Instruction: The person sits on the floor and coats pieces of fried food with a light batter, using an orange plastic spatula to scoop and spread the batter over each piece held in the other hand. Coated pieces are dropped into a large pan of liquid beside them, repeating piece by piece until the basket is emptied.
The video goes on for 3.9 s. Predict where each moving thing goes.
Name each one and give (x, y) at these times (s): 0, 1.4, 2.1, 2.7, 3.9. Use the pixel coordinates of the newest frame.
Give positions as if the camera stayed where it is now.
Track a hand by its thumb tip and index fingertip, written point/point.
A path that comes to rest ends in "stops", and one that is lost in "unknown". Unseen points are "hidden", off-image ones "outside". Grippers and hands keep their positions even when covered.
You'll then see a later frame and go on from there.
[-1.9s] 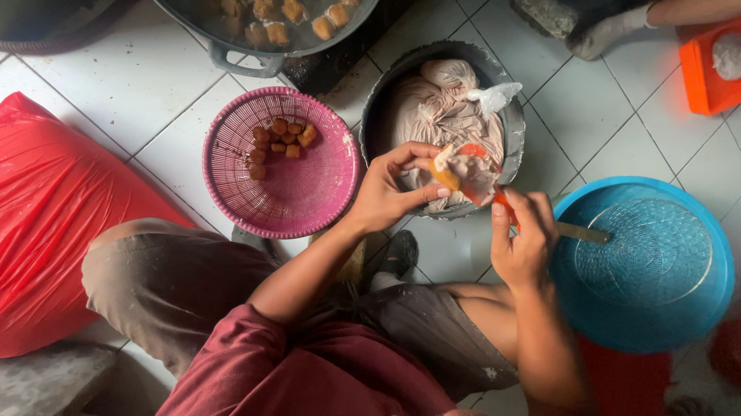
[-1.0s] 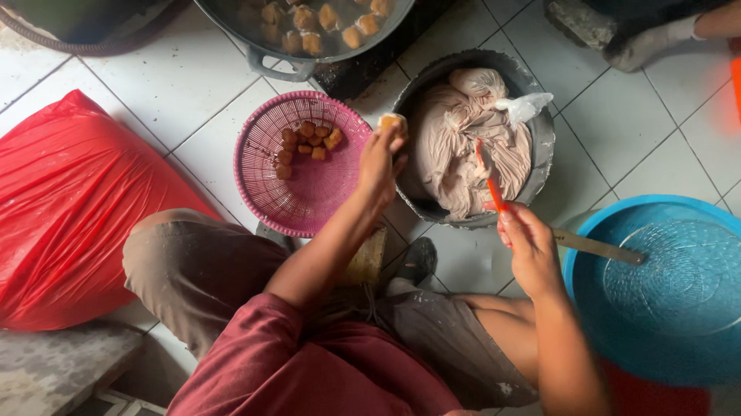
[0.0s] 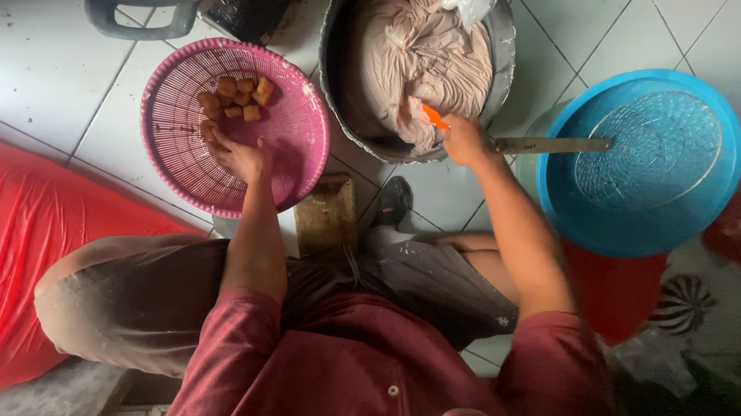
orange plastic spatula: (433, 117) (485, 42) (513, 48) (467, 91) (430, 120)
fried tofu piece: hidden (425, 89) (434, 105) (383, 70) (375, 68)
left hand: (261, 130)/(199, 114) (429, 97)/(413, 69) (432, 105)/(434, 93) (395, 68)/(387, 67) (365, 81)/(372, 8)
right hand: (442, 125)/(440, 116) (443, 93)/(450, 87) (453, 114)/(464, 101) (471, 121)/(445, 128) (458, 134)/(459, 116)

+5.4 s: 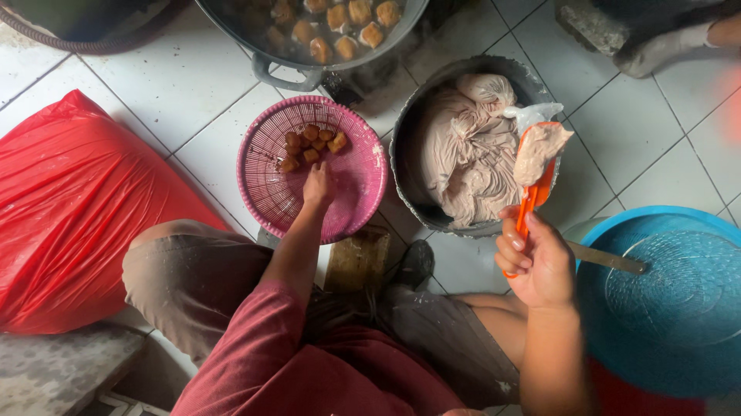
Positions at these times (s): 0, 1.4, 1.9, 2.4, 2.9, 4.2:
orange plastic spatula: (534, 185) (554, 201) (535, 192) (560, 190) (505, 202) (497, 207)
fried tofu piece: hidden (489, 217) (476, 221) (489, 227) (456, 178) (355, 48)
left hand: (338, 167)/(331, 154) (490, 218)/(499, 207) (481, 227)/(483, 207) (485, 232)/(495, 214) (463, 180)/(466, 178) (349, 79)/(361, 66)
right hand: (533, 216)/(506, 216) (486, 228)/(504, 220) (481, 232)/(495, 220) (505, 233)/(513, 220) (506, 229)/(479, 224) (504, 223)/(512, 212)

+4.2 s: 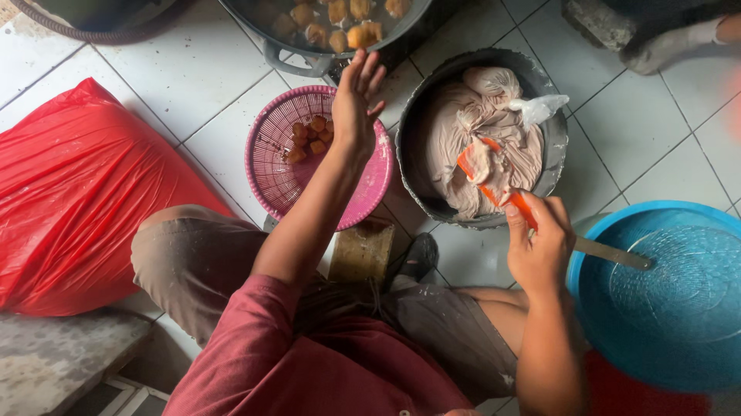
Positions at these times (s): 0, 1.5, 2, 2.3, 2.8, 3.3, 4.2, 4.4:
orange plastic spatula: (504, 191) (571, 183) (552, 192) (563, 195) (551, 187) (523, 192) (480, 192) (484, 185)
fried tofu piece: hidden (451, 141) (499, 226) (498, 211) (493, 191) (492, 182) (437, 121) (402, 109)
left hand: (358, 65)/(369, 53) (449, 144)/(448, 134) (495, 220)/(497, 207) (501, 219)/(500, 203) (487, 188)/(492, 189) (476, 196)/(501, 161) (440, 135)/(442, 120) (402, 117)/(409, 111)
right hand: (510, 207)/(518, 195) (536, 206)/(529, 211) (507, 226)/(512, 218) (514, 222)/(523, 217) (532, 215)/(513, 213) (530, 213)/(522, 206) (496, 215)/(487, 212) (497, 213)/(488, 211)

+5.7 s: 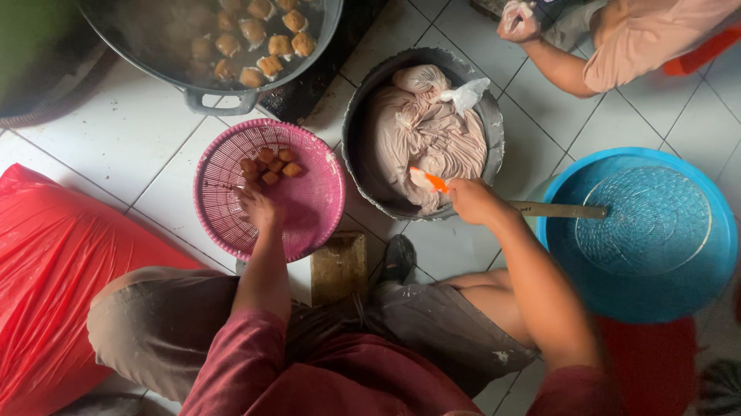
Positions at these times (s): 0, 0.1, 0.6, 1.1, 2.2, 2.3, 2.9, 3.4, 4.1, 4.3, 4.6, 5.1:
orange plastic spatula: (434, 181) (438, 181) (417, 172) (458, 147) (468, 171) (454, 172) (455, 170) (463, 168) (442, 165) (464, 154) (476, 143) (431, 187)
fried tofu piece: hidden hidden hidden (393, 144) (425, 153) (434, 149) (421, 151) (411, 151) (384, 138) (341, 133) hidden hidden
left hand: (279, 192)/(238, 169) (276, 195)/(240, 174) (266, 170)/(257, 171) (387, 141)/(384, 137) (413, 155)/(423, 155) (419, 163)/(429, 156) (403, 155)/(416, 145) (420, 163)/(413, 144) (388, 143)/(391, 133) (340, 124)/(346, 123) (289, 97)/(301, 86) (322, 206)/(316, 182)
right hand: (453, 192)/(449, 192) (452, 192)/(451, 191) (419, 176)/(417, 185) (449, 182)/(448, 180) (470, 193)/(446, 199) (461, 194)/(444, 196) (464, 185)/(468, 179) (470, 178)/(478, 166) (461, 182)/(456, 179) (475, 181)/(463, 177) (484, 172)/(465, 170) (452, 194)/(447, 192)

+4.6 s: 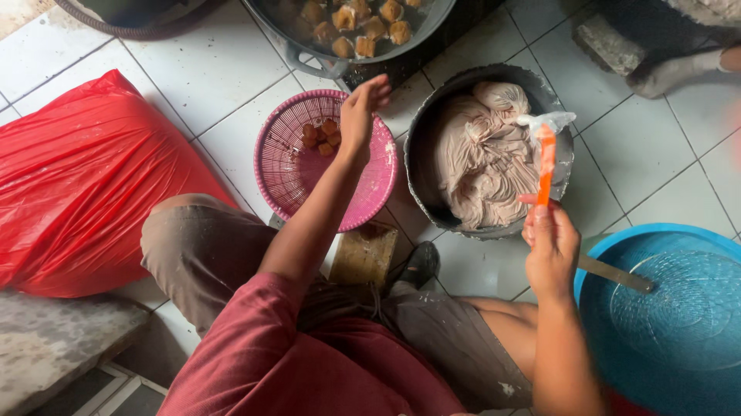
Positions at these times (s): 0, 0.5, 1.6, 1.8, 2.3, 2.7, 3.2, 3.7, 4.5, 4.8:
orange plastic spatula: (545, 176) (478, 206) (553, 122) (553, 162) (545, 176) (543, 180) (551, 185) (517, 200) (540, 210) (516, 215)
fried tofu piece: hidden hidden (375, 146) (434, 136) (504, 203) (502, 207) (493, 216) (469, 164) (494, 174) (466, 156)
left hand: (372, 79)/(386, 72) (365, 193)/(366, 168) (377, 133)/(375, 129) (431, 134)/(433, 119) (493, 198)/(506, 192) (504, 219)/(508, 193) (488, 212)/(499, 207) (477, 169)/(483, 159) (486, 197)/(475, 127) (474, 174)/(460, 120)
right hand: (544, 206)/(525, 199) (498, 219)/(493, 216) (533, 150)/(531, 149) (525, 190)/(526, 187) (493, 210)/(509, 205) (517, 212)/(509, 212) (514, 219)/(517, 215) (527, 221)/(503, 216) (543, 225)/(556, 213) (528, 228)/(533, 218)

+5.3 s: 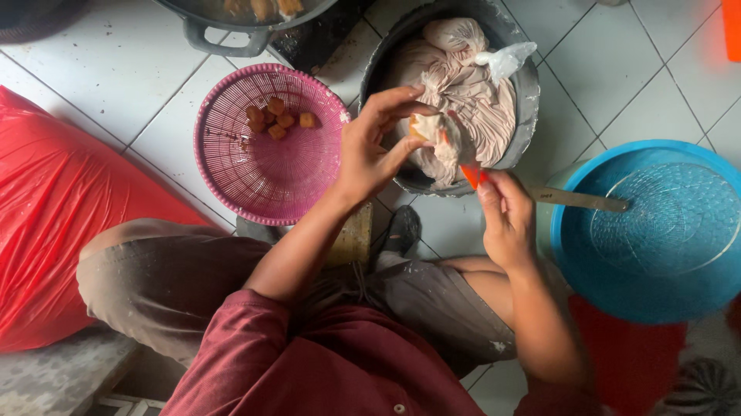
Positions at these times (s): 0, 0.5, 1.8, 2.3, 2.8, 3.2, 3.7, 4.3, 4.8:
orange plastic spatula: (465, 166) (470, 155) (503, 136) (520, 148) (535, 153) (491, 167) (506, 157) (487, 160) (462, 166)
fried tofu piece: (424, 128) (292, 3) hidden hidden hidden hidden hidden hidden hidden
fried tofu piece: hidden hidden (347, 101) (462, 206) (473, 192) (436, 145) (471, 145) (404, 103) (423, 123)
left hand: (424, 140)/(412, 92) (317, 52)/(288, 34) (352, 109)/(340, 98) (466, 213)/(456, 198) (463, 187)/(469, 174) (434, 138)/(433, 136) (455, 183)/(443, 106) (410, 119)/(404, 86) (422, 139)/(420, 113)
right hand: (482, 185)/(471, 179) (481, 177)/(459, 179) (486, 173)/(477, 176) (480, 193)/(486, 184) (488, 193)/(496, 181) (499, 188)/(468, 194) (506, 177)/(510, 165) (493, 178)/(496, 168) (471, 191)/(464, 182)

